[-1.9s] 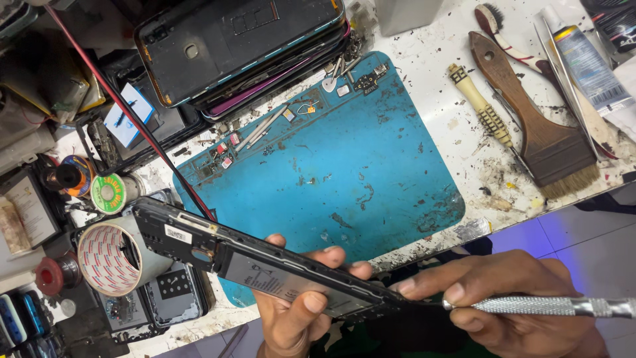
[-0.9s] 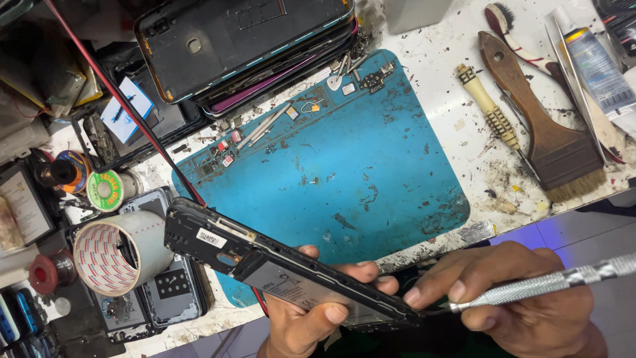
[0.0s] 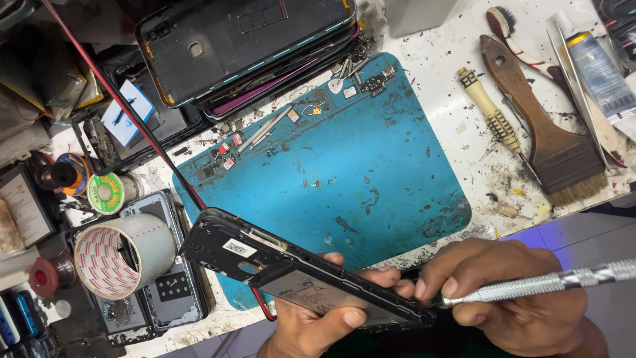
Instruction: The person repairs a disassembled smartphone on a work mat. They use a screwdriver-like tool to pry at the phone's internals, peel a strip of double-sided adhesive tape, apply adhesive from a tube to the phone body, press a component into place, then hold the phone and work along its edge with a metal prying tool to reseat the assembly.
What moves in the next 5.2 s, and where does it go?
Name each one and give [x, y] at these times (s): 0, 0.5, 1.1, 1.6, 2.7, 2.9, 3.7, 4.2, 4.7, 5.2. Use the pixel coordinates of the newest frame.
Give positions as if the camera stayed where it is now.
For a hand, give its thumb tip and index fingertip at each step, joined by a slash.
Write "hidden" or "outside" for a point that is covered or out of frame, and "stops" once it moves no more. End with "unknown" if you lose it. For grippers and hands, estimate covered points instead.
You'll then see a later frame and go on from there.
disassembled black smartphone: [303, 278] [317, 277] [324, 287] [329, 290] [350, 296] [349, 294] [366, 299] [367, 300] [373, 299] [375, 303]
silver knurled metal prying knife: [537, 284] [531, 294] [522, 296] [519, 295] [519, 287] [520, 283] [523, 278] [524, 269] [523, 254] [521, 235]
left hand: [355, 312]/[339, 253] [352, 308]/[357, 256] [358, 310]/[369, 274] [362, 314]/[371, 280] [382, 320]/[397, 292] [382, 319]/[398, 294] [394, 327]/[408, 298] [397, 327]/[416, 304] [402, 323]/[418, 278] [402, 326]/[418, 276]
right hand: [463, 312]/[453, 282] [463, 314]/[453, 282] [445, 319]/[438, 286] [445, 323]/[436, 288] [452, 315]/[437, 277] [451, 310]/[436, 272] [458, 302]/[446, 263] [465, 296]/[447, 260] [458, 284]/[448, 247] [470, 277]/[447, 243]

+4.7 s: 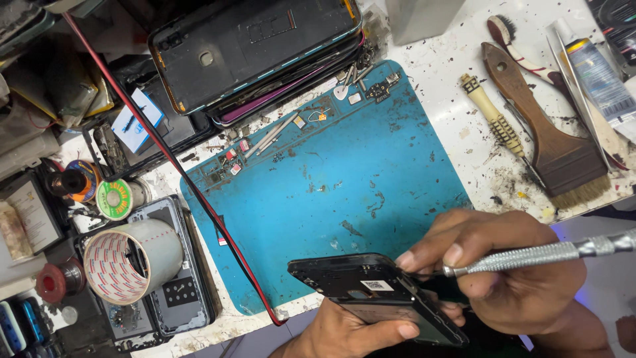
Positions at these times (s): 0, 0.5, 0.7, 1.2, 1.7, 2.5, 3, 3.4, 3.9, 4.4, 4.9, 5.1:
disassembled black smartphone: [383, 302] [384, 306] [386, 303] [392, 307] [387, 308] [391, 308] [395, 303] [428, 316] [430, 301] [389, 297] [386, 279] [375, 278]
silver knurled metal prying knife: [535, 256] [532, 237] [535, 239] [558, 244] [549, 262] [560, 264] [597, 268] [615, 262] [627, 265] [567, 270] [509, 248] [521, 262]
left hand: [412, 326]/[427, 282] [412, 329]/[427, 279] [413, 326]/[425, 275] [417, 334]/[431, 274] [416, 332]/[430, 279] [422, 333]/[436, 289] [418, 334]/[429, 306] [431, 338]/[446, 306] [427, 335]/[436, 309] [405, 330]/[413, 252] [387, 323]/[414, 259] [381, 317]/[403, 243]
right hand: [470, 286]/[459, 249] [483, 278]/[458, 245] [484, 278]/[460, 245] [497, 284]/[472, 246] [484, 292]/[468, 254] [491, 292]/[475, 252] [521, 306]/[514, 269] [543, 319]/[533, 285] [573, 283]/[530, 271] [585, 352]/[484, 277] [484, 290]/[451, 207] [498, 317]/[471, 227]

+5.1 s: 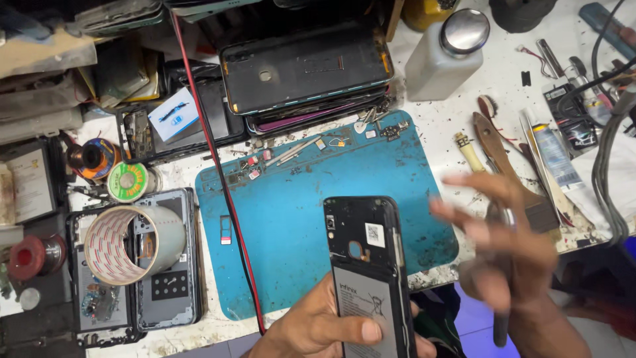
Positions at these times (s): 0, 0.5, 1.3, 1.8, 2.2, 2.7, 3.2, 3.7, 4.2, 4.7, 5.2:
disassembled black smartphone: [368, 293] [340, 251] [387, 284] [336, 253] [324, 227] [334, 229] [334, 232] [308, 244] [297, 251] [291, 252] [289, 265]
silver knurled metal prying knife: [503, 268] [536, 322] [515, 259] [546, 214] [540, 310] [489, 354] [514, 349] [513, 344] [521, 322] [507, 339] [496, 334]
left hand: [372, 326]/[394, 266] [354, 265]/[372, 233] [243, 285]/[386, 264] [365, 311]/[379, 256] [367, 285]/[350, 211] [368, 277]/[353, 207] [367, 287]/[357, 215] [359, 301]/[332, 223] [362, 312]/[327, 234] [362, 317]/[325, 238] [364, 323]/[328, 245]
right hand: [484, 312]/[466, 240] [486, 346]/[485, 337] [429, 237]/[475, 214] [553, 229]/[517, 193] [509, 315]/[485, 293] [429, 340]/[443, 324] [455, 332]/[468, 317] [462, 342]/[474, 317] [470, 311]/[481, 276] [464, 328]/[473, 307] [451, 318]/[460, 299]

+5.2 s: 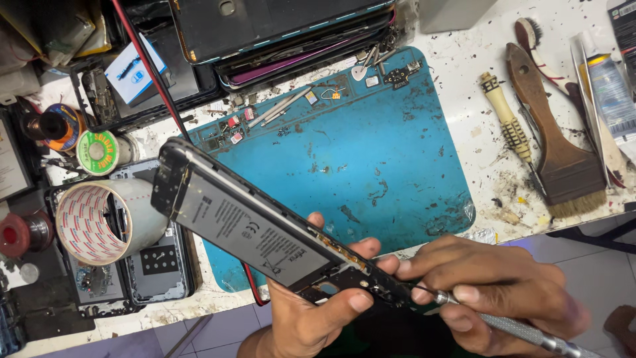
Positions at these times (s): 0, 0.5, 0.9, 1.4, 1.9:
disassembled black smartphone: [276, 237] [268, 243] [267, 256] [276, 262] [288, 262]
silver knurled metal prying knife: [512, 327] [508, 326] [504, 337] [497, 334] [492, 330]
left hand: [360, 297]/[321, 214] [357, 306]/[319, 225] [357, 320]/[318, 238] [366, 326]/[330, 245] [374, 328]/[348, 252]
right hand: [457, 303]/[469, 283] [450, 299]/[466, 284] [460, 326]/[468, 299] [437, 324]/[455, 294] [437, 327]/[455, 290]

